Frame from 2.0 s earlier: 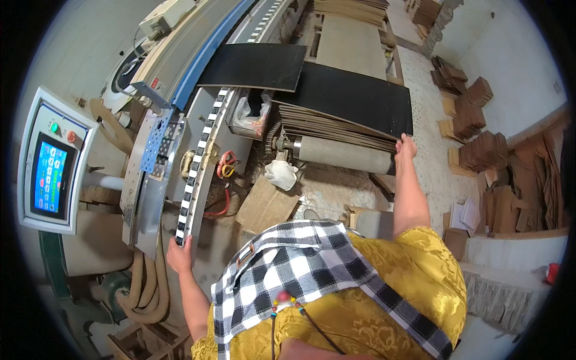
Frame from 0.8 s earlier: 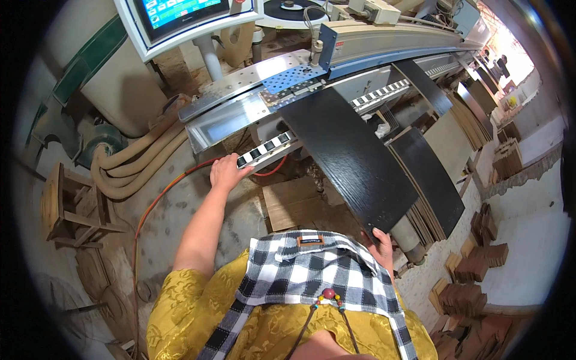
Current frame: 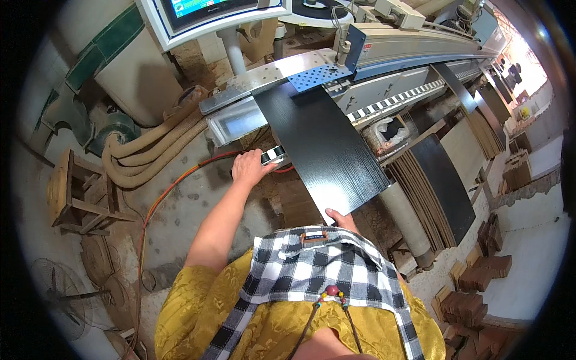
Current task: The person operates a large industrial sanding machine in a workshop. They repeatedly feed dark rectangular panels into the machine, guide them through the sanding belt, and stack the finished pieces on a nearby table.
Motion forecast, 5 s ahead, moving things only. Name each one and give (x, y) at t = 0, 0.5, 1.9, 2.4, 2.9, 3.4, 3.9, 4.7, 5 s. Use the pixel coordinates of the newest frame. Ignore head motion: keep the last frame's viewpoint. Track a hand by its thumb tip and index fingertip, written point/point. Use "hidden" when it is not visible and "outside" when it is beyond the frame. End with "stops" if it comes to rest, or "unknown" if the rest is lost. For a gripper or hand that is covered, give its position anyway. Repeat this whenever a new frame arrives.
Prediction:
black rectangular panel: (322, 147) (339, 142) (452, 112) stops
black rectangular panel: (446, 184) (446, 184) (446, 189) (448, 199) (440, 199) (374, 158) (331, 151) (351, 138) (375, 131)
left hand: (275, 165)/(258, 158) (272, 167)/(258, 157) (262, 166)/(248, 156) (264, 167)/(248, 158) (268, 166)/(254, 157) stops
right hand: (329, 210)/(329, 204) (341, 203)/(341, 196) (454, 243)/(455, 246) (424, 252)/(422, 249) (421, 256)/(422, 251) (383, 226)/(382, 218) (335, 211)/(327, 210) (339, 201)/(335, 200) (362, 186)/(358, 186)

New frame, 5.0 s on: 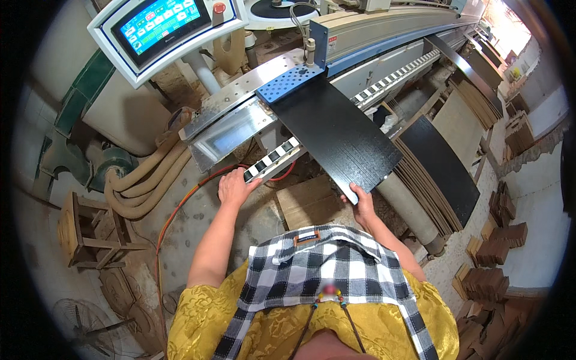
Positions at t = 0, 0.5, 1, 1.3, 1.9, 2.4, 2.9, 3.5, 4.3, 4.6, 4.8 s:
black rectangular panel: (337, 135) (393, 116) (440, 101) stops
black rectangular panel: (443, 166) (443, 166) (441, 170) (436, 171) (436, 183) (388, 167) (335, 165) (303, 156) (333, 138) (354, 123) (372, 118)
right hand: (353, 185)/(349, 185) (391, 156)/(386, 160) (459, 220)/(458, 224) (449, 225)/(449, 226) (424, 234)/(421, 231) (404, 241)/(403, 231) (358, 233)/(353, 227) (325, 211)/(321, 208) (348, 188)/(349, 183) (369, 169)/(368, 170) (392, 158)/(385, 161)

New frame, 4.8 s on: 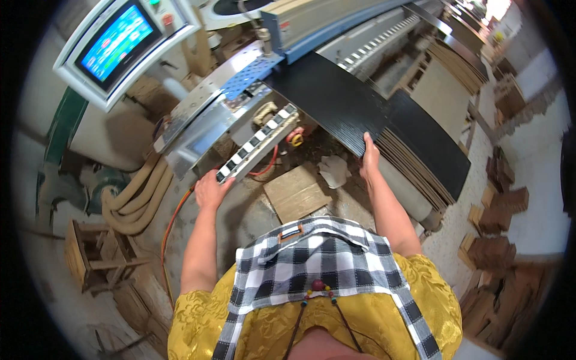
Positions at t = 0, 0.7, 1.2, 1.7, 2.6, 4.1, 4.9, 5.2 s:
black rectangular panel: (330, 99) (386, 58) (386, 58) (386, 58) (386, 58) hidden hidden hidden
black rectangular panel: (429, 139) (423, 145) (422, 160) (404, 155) (254, 155) (345, 97) (388, 54) (388, 54)
black rectangular panel: hidden hidden hidden hidden (427, 141) (427, 141) (419, 145) (419, 161)
right hand: (368, 136)/(362, 140) (450, 198)/(452, 200) (419, 222)/(418, 219) (412, 226)/(413, 217) (299, 207)/(300, 197) (375, 137)/(369, 141) (438, 200)/(438, 202) (418, 222)/(417, 220)

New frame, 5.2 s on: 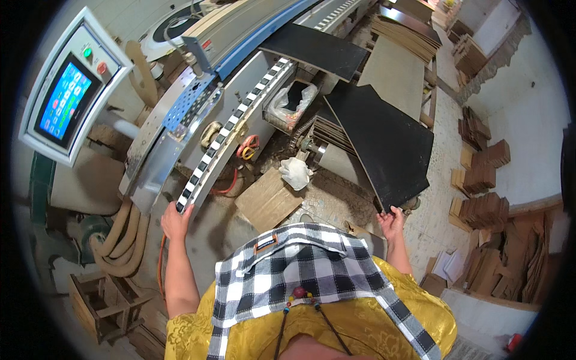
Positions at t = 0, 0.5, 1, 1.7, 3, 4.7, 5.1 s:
black rectangular panel: (380, 144) (367, 141) (247, 159) (205, 175) (264, 108) (312, 22) (312, 22)
black rectangular panel: hidden hidden (376, 126) (376, 126) (376, 126) (382, 142) (381, 148)
right hand: (392, 206)/(391, 204) (388, 208)/(388, 199) (314, 206)/(311, 197) (258, 216)/(263, 209) (317, 132)/(316, 141) (397, 203)/(399, 201) (393, 215)/(394, 203)

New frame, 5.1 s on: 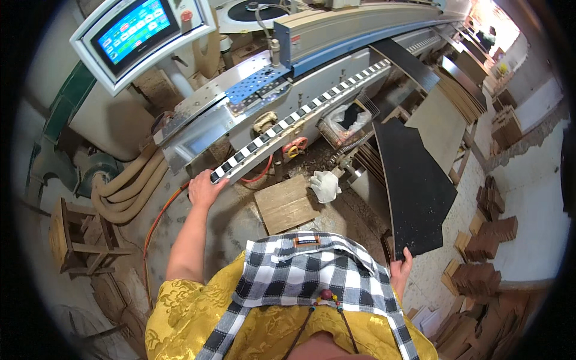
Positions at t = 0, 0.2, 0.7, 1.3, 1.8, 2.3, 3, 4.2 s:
black rectangular panel: (412, 187) (392, 173) (270, 160) (240, 160) (269, 141) (323, 117) (386, 61) (386, 61)
black rectangular panel: hidden hidden (416, 168) (416, 168) (416, 168) (416, 168) (415, 171) (400, 187)
right hand: (403, 251)/(407, 241) (396, 247)/(398, 232) (323, 217)/(323, 209) (287, 214)/(291, 208) (317, 193)/(318, 190) (353, 158)/(352, 166) (435, 219)/(440, 223) (398, 253)/(401, 242)

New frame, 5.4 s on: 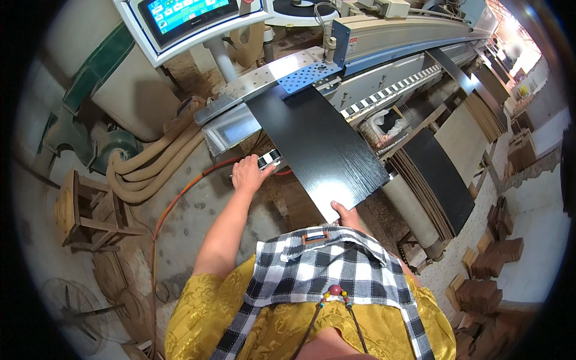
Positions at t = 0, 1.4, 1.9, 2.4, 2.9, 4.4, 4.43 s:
black rectangular panel: (320, 147) (449, 95) stops
black rectangular panel: (441, 176) (441, 176) (438, 180) (441, 196) (443, 193) (321, 145) (321, 145)
right hand: (334, 203)/(333, 202) (437, 213)/(443, 217) (450, 234)/(452, 239) (418, 246)/(418, 245) (431, 244)/(432, 239) (341, 200)/(340, 200) (342, 200)/(341, 199)

